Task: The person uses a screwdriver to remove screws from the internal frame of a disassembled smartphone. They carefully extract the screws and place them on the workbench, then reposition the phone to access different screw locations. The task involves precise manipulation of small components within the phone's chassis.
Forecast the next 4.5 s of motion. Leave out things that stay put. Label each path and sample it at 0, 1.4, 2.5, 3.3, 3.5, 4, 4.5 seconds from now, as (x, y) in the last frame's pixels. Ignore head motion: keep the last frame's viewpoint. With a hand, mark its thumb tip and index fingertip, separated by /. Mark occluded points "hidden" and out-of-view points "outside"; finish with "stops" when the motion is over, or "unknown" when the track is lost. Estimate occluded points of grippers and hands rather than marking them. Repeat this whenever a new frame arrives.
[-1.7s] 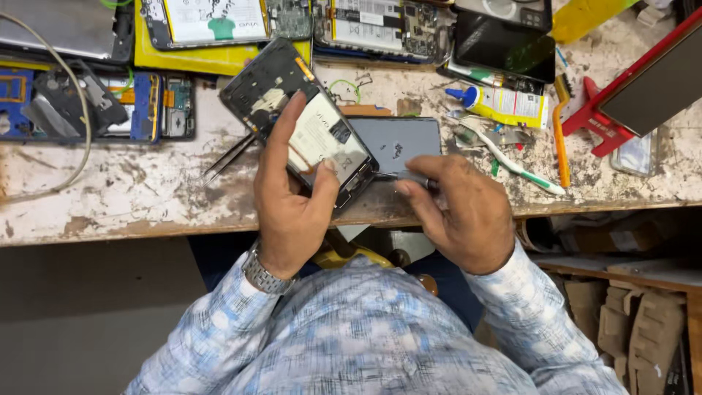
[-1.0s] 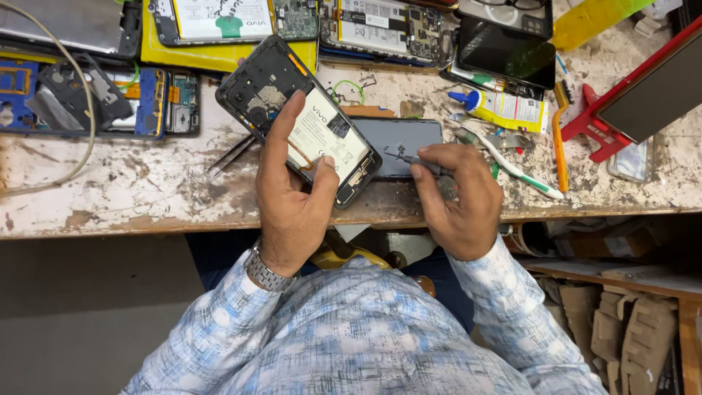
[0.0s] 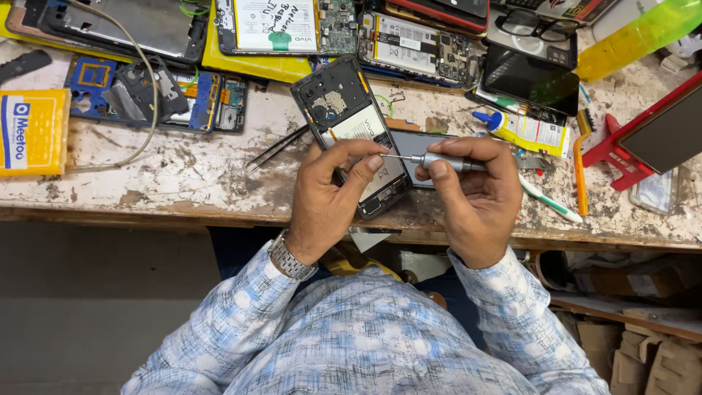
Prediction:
opened black Vivo phone with white battery: (351, 134) (327, 115) stops
small silver precision screwdriver: (441, 161) (418, 183) (425, 174) (420, 183) (414, 175) (409, 177) (422, 173)
left hand: (378, 162)/(381, 152) (354, 146)/(358, 140) (355, 145)/(357, 139) (356, 147)/(361, 143) (357, 148)/(361, 141) (353, 147)/(355, 142) (349, 147)/(352, 140)
right hand: (437, 164)/(453, 150) (419, 192)/(444, 169) (422, 189)/(436, 165) (408, 196)/(423, 184) (406, 184)/(412, 169) (415, 189)/(417, 169) (419, 176)/(424, 151)

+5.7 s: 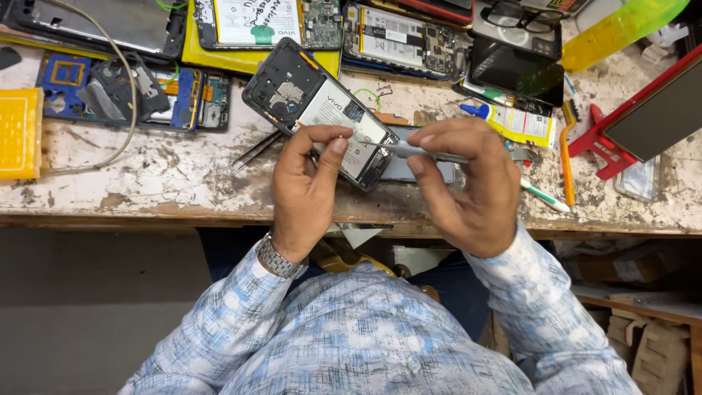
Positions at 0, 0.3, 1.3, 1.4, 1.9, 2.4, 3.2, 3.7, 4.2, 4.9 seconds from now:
opened black Vivo phone with white battery: (319, 111) (321, 113) (308, 108) (305, 107) (304, 106) (302, 107) (303, 102) stops
small silver precision screwdriver: (419, 151) (398, 147) (413, 170) (408, 178) (399, 179) (396, 181) (393, 175) (401, 178) (402, 175) (403, 162)
left hand: (341, 142)/(346, 135) (343, 144)/(348, 137) (329, 154)/(318, 101) (328, 156)/(313, 97) (329, 155)/(311, 97) (328, 157)/(311, 98) (330, 153)/(309, 93) (329, 148)/(304, 88) (327, 150)/(298, 90) (324, 151)/(294, 90)
right hand: (414, 155)/(434, 141) (393, 151)/(414, 136) (417, 176)/(437, 165) (414, 186)/(430, 176) (403, 188)/(417, 177) (402, 189)/(411, 180) (396, 187)/(397, 163) (401, 201)/(397, 174) (398, 182)/(397, 155) (391, 166)/(400, 146)

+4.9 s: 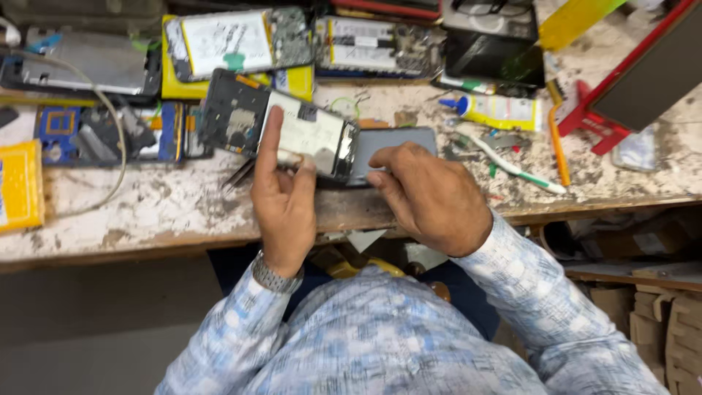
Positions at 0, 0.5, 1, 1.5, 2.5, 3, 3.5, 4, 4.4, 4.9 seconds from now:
opened black Vivo phone with white battery: (281, 126) (277, 129) (275, 132) (284, 143) (293, 146) (297, 145) (309, 155) stops
small silver precision screwdriver: (380, 171) (380, 174) (454, 151) (447, 149) (430, 149) (429, 149) (388, 158) stops
left hand: (308, 170)/(272, 118) (307, 168)/(269, 116) (305, 172)/(268, 124) (309, 174)/(278, 130) (316, 167)/(310, 143) (323, 163)/(320, 146) (334, 167)/(336, 153) (333, 165)/(336, 158) stops
right hand: (369, 176)/(374, 157) (377, 190)/(376, 163) (432, 159)/(465, 134) (430, 153)/(452, 127) (418, 158)/(432, 141) (421, 156)/(431, 147) (381, 166)/(393, 151) stops

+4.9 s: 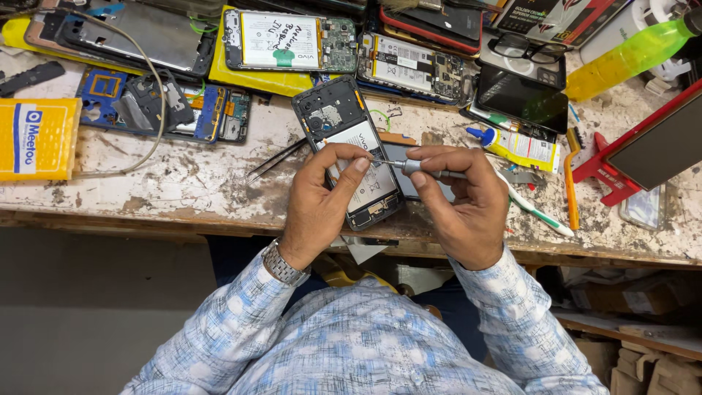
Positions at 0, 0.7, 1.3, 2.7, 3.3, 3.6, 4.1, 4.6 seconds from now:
opened black Vivo phone with white battery: (347, 150) (346, 150) (365, 121) (409, 126) (408, 123) (407, 116) (405, 123) (411, 132)
small silver precision screwdriver: (423, 168) (427, 168) (522, 176) (510, 149) (493, 153) (491, 150) (493, 151) (497, 163)
left hand: (365, 161)/(367, 157) (364, 160)/(367, 157) (376, 141)/(370, 140) (427, 139)/(431, 121) (423, 132)/(424, 125) (420, 128)/(422, 123) (419, 127)/(419, 124) (423, 134)/(422, 131)
right hand: (418, 176)/(428, 164) (421, 176)/(433, 164) (516, 177)/(534, 177) (504, 155)/(527, 146) (486, 160)/(509, 152) (484, 157)/(507, 152) (479, 164)/(497, 154) (486, 174)/(506, 167)

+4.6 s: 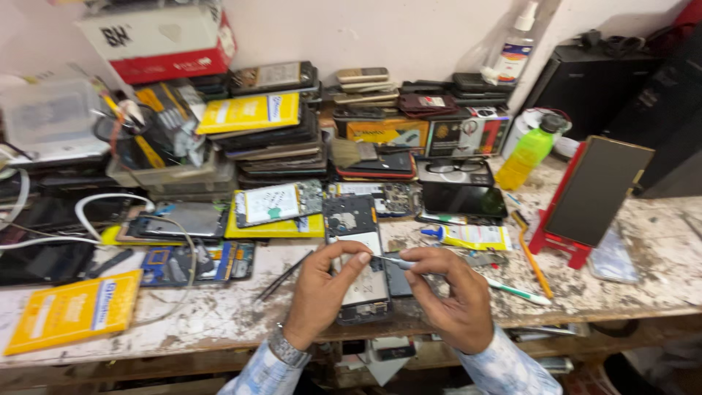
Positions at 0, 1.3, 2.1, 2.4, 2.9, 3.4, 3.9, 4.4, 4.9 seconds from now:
opened black Vivo phone with white battery: (356, 258) (349, 295) (352, 300) (351, 300) (350, 301) (349, 300) (350, 304) (347, 302) (344, 299)
small silver precision screwdriver: (412, 266) (401, 277) (362, 283) (355, 280) (340, 281) (344, 283) hidden hidden hidden
left hand: (363, 258)/(366, 255) (348, 300)/(319, 249) (350, 305)/(328, 253) (350, 307)/(327, 256) (348, 308)/(327, 256) (350, 304)/(323, 255) (349, 307)/(328, 261) (346, 304)/(323, 255) (348, 306)/(318, 263)
right hand: (410, 275)/(417, 267) (402, 284)/(408, 270) (368, 292)/(364, 280) (356, 293)/(355, 270) (351, 294)/(338, 272) (354, 294)/(336, 273) (349, 288)/(337, 274) (353, 295)/(331, 281) (341, 299)/(328, 282)

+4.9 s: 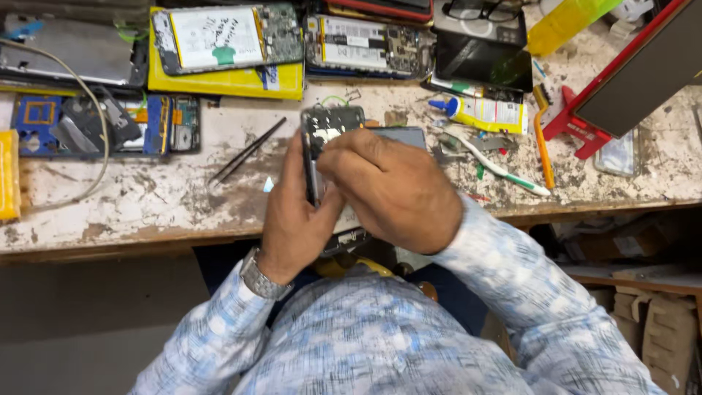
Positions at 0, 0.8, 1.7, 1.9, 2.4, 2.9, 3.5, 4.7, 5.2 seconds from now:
opened black Vivo phone with white battery: (335, 179) (315, 168) (322, 169) (323, 168) (323, 170) (320, 166) (323, 168) (323, 170) (324, 163)
small silver precision screwdriver: hidden (423, 137) (388, 157) (385, 157) (383, 164) (378, 162) (398, 141) (374, 137) (376, 118)
left hand: (338, 187)/(300, 128) (311, 175)/(291, 120) (333, 167)/(339, 155) (331, 165)/(336, 159) (328, 165)/(334, 159) (326, 163)/(333, 155) (328, 176)/(326, 130) (327, 176)/(327, 130) (325, 168)/(325, 118)
right hand: (337, 184)/(322, 161) (413, 142)/(419, 130) (383, 161)/(392, 145) (382, 164)/(390, 148) (378, 170)/(385, 154) (375, 170)/(383, 157) (393, 146)/(399, 135) (384, 151)/(379, 144) (391, 149)/(379, 143)

